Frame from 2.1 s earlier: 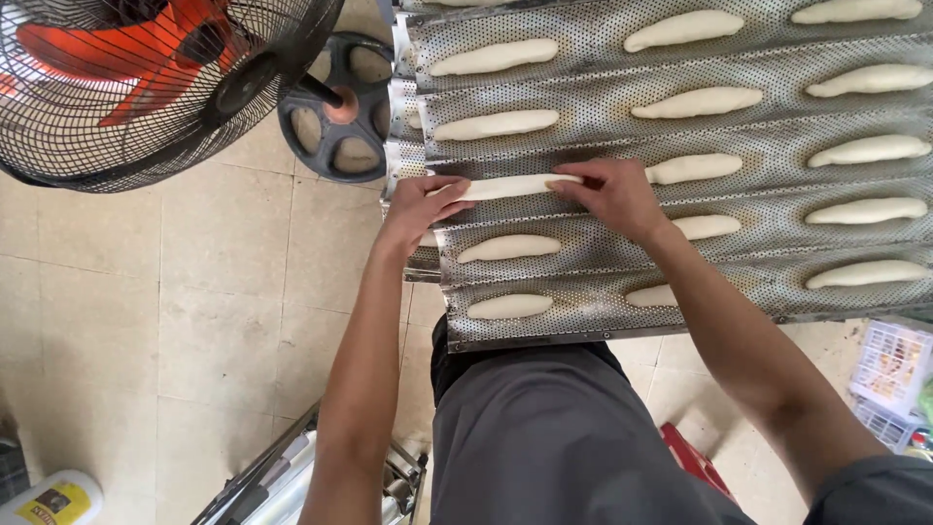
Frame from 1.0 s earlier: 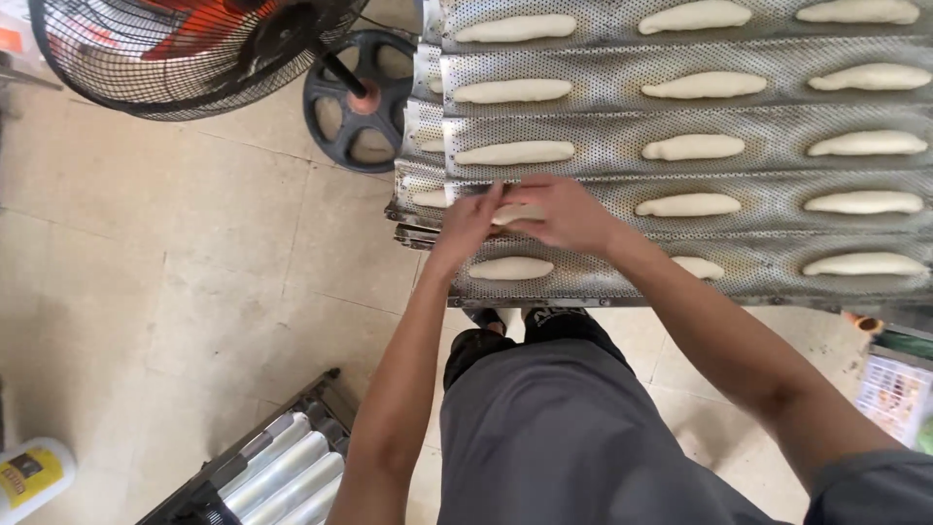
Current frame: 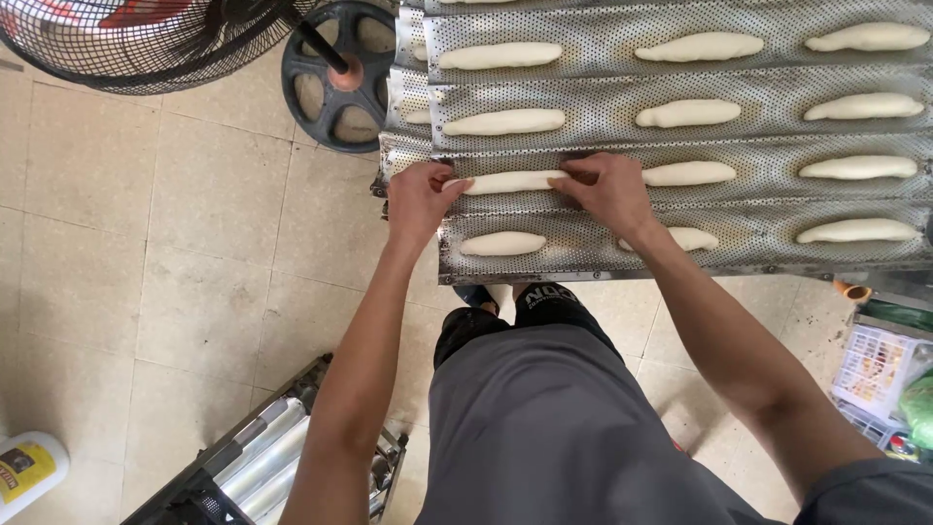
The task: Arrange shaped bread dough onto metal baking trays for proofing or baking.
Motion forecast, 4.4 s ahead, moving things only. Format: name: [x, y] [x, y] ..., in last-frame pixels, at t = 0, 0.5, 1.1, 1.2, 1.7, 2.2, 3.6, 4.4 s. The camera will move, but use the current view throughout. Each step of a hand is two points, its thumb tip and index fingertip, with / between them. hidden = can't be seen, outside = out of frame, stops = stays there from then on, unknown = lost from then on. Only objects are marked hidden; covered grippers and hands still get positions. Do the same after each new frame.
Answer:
shaped dough piece: [506, 182] [506, 146] stops
shaped dough piece: [503, 244] [494, 234] [514, 214] [514, 207] [523, 211] [533, 220] [483, 212] [483, 212]
left hand: [468, 182]/[452, 172] [490, 205]/[492, 204] [494, 205]/[494, 193] [480, 205]/[481, 194] [469, 209]/[464, 200] [472, 228]/[466, 222] outside outside
right hand: [555, 183]/[563, 166] [503, 240]/[485, 224] [536, 214]/[529, 192] [549, 206]/[545, 191] [574, 209]/[579, 197] [571, 224]/[568, 215] outside outside

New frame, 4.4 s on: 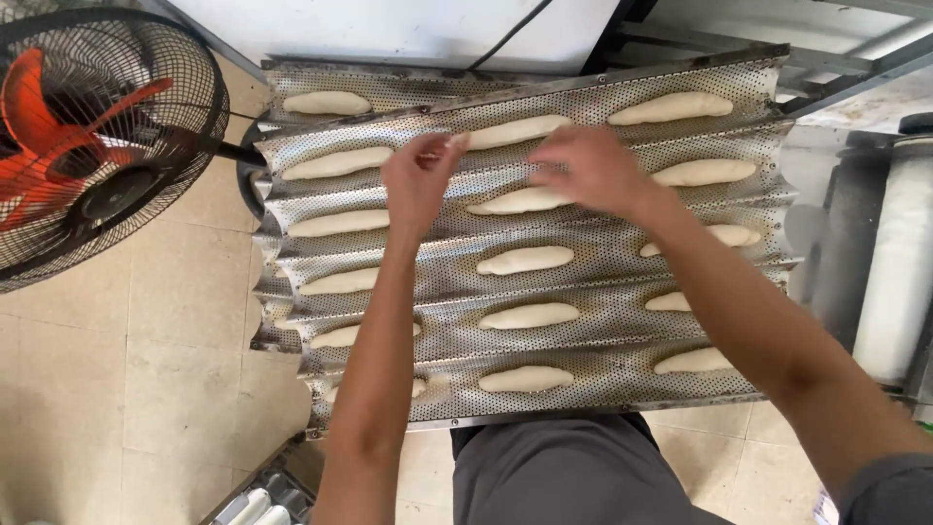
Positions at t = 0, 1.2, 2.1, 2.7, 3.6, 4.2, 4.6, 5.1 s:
shaped dough piece: [525, 260] [525, 260] [515, 263] [513, 255] [511, 245] stops
left hand: [468, 148]/[451, 147] [478, 200]/[467, 204] [509, 255]/[507, 250] [472, 252]/[475, 247] [456, 289]/[447, 275] [517, 303]/[514, 293] [509, 300]/[506, 284] [478, 307]/[467, 298]
right hand: [530, 182]/[525, 168] [553, 207]/[557, 183] [526, 281]/[514, 250] [549, 259]/[543, 238] [540, 289]/[537, 271] [537, 323]/[529, 298] [551, 310]/[543, 285] [566, 304]/[574, 286]

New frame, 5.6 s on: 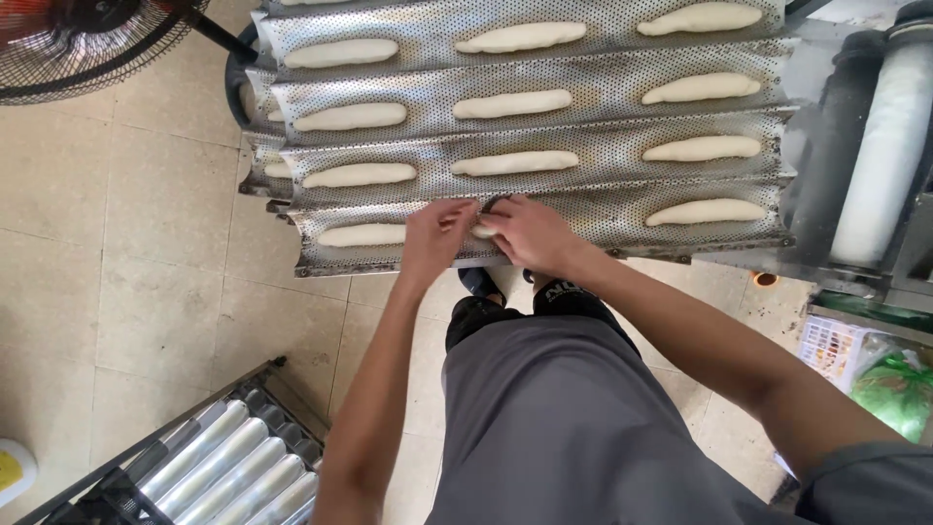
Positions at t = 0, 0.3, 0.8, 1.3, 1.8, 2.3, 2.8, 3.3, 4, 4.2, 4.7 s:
shaped dough piece: [491, 229] [518, 225] [525, 205] [514, 212] [529, 201] [507, 170] stops
shaped dough piece: [700, 19] [700, 19] [700, 19] [700, 19] [700, 19] [700, 19] [700, 19] [700, 19] outside outside outside
left hand: [473, 205]/[475, 195] [514, 219]/[515, 213] [505, 209]/[504, 196] [475, 214]/[463, 205] [480, 204]/[474, 192] outside outside outside outside outside outside
right hand: [496, 239]/[483, 222] [527, 244]/[516, 214] [553, 209]/[548, 192] [565, 213]/[565, 196] [576, 211]/[567, 198] outside outside outside outside outside outside

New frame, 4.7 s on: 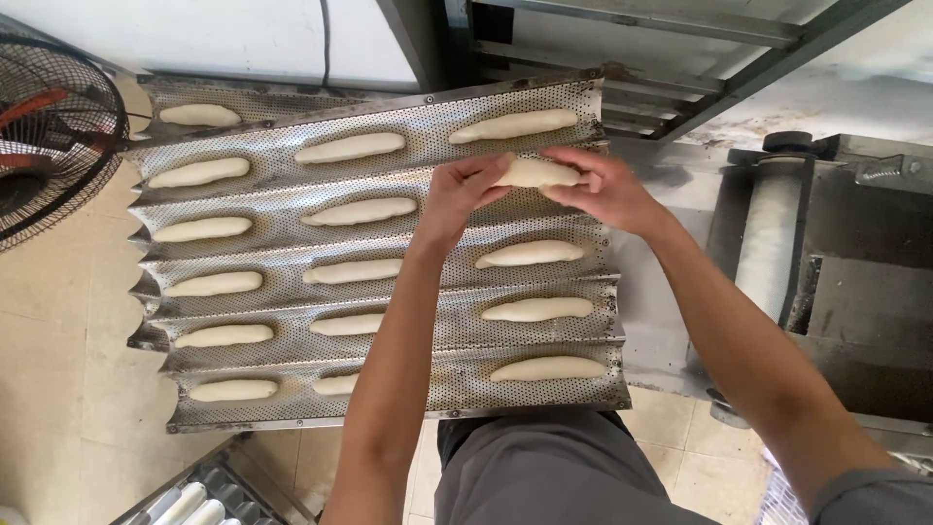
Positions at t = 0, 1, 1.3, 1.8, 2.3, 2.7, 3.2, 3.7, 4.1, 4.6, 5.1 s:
shaped dough piece: [535, 174] [512, 200] stops
shaped dough piece: [531, 254] [531, 254] [509, 261] [527, 255] [520, 266] [512, 266] stops
shaped dough piece: [538, 309] [538, 309] [538, 309] [538, 309] [538, 309] [538, 309] [533, 306] [541, 300] [534, 300] [521, 294] [521, 294]
shaped dough piece: [548, 369] [548, 369] [548, 369] [548, 369] [548, 369] [548, 369] [548, 369] [548, 369] [548, 369] [519, 361] [525, 379]
left hand: [504, 164]/[508, 153] [473, 222]/[466, 200] [499, 234]/[507, 231] [510, 252]/[514, 240] [475, 266]/[463, 258] [470, 284]/[461, 275] [534, 308]/[528, 295] [514, 297]/[516, 291] [494, 304]/[476, 303] [469, 325]/[468, 314] [523, 359]/[520, 345]
right hand: [552, 193]/[543, 157] [535, 238]/[531, 216] [509, 272]/[496, 258] [550, 270]/[541, 243] [567, 265]/[570, 246] [525, 310]/[520, 292] [546, 325]/[536, 304] [558, 307]/[557, 286] [576, 313]/[580, 288] [531, 351]/[525, 331] [547, 373]/[535, 345]

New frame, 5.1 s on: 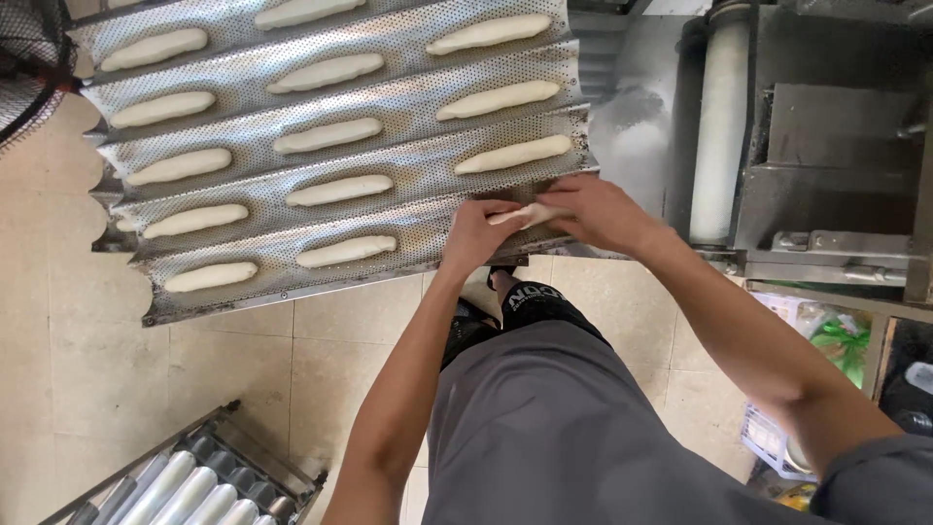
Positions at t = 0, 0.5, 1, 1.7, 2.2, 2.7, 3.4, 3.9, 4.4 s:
shaped dough piece: [529, 214] [532, 212] [518, 214] [535, 319] [535, 319] [535, 319] [535, 319] hidden hidden
perforated metal baguette tray: hidden hidden hidden hidden outside outside outside [447, 261] [461, 188]
left hand: [524, 213]/[518, 209] [495, 215]/[492, 207] [486, 225]/[473, 213] [388, 346]/[398, 336] outside outside outside [352, 402]/[359, 399] [349, 331]/[348, 334]
right hand: [548, 228]/[533, 201] [553, 218]/[548, 192] [577, 213]/[568, 190] [467, 176]/[461, 157] [259, 467]/[260, 459] outside [413, 267]/[423, 281] [662, 144]/[658, 152] [668, 108]/[676, 108]

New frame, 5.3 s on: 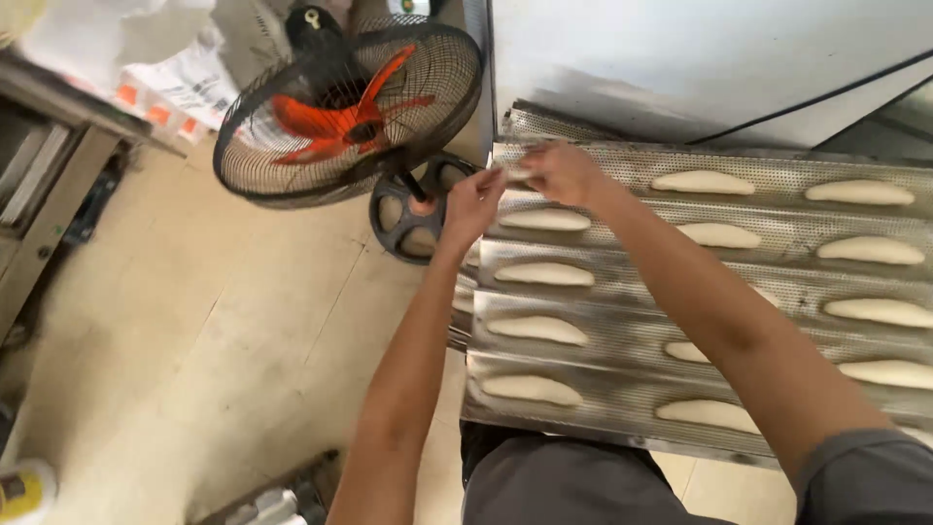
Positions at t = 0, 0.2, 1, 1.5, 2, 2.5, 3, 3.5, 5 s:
shaped dough piece: [518, 174] [518, 178] [525, 154] [534, 151] stops
shaped dough piece: [544, 220] [544, 220] [544, 220] [544, 220] [530, 212] [531, 203] stops
shaped dough piece: [544, 273] [544, 273] [544, 273] [544, 273] [544, 273] [544, 273] [544, 273] [531, 263] [527, 244]
shaped dough piece: [536, 330] [536, 330] [536, 330] [536, 330] [536, 330] [536, 330] [536, 330] [536, 330] [522, 300]
left hand: [503, 176]/[497, 168] [520, 154]/[522, 156] [501, 154]/[503, 153] [498, 156]/[495, 145] [528, 197]/[529, 207] [509, 194]/[510, 193] [485, 192]/[468, 190] [524, 246]/[530, 254] [521, 292]/[519, 288]
right hand: [528, 183]/[518, 169] [525, 187]/[512, 177] [564, 170]/[566, 155] [549, 187]/[553, 169] [535, 232]/[529, 203] [562, 217]/[563, 200] [551, 234]/[556, 217] [532, 281]/[524, 256] [529, 319]/[526, 290]

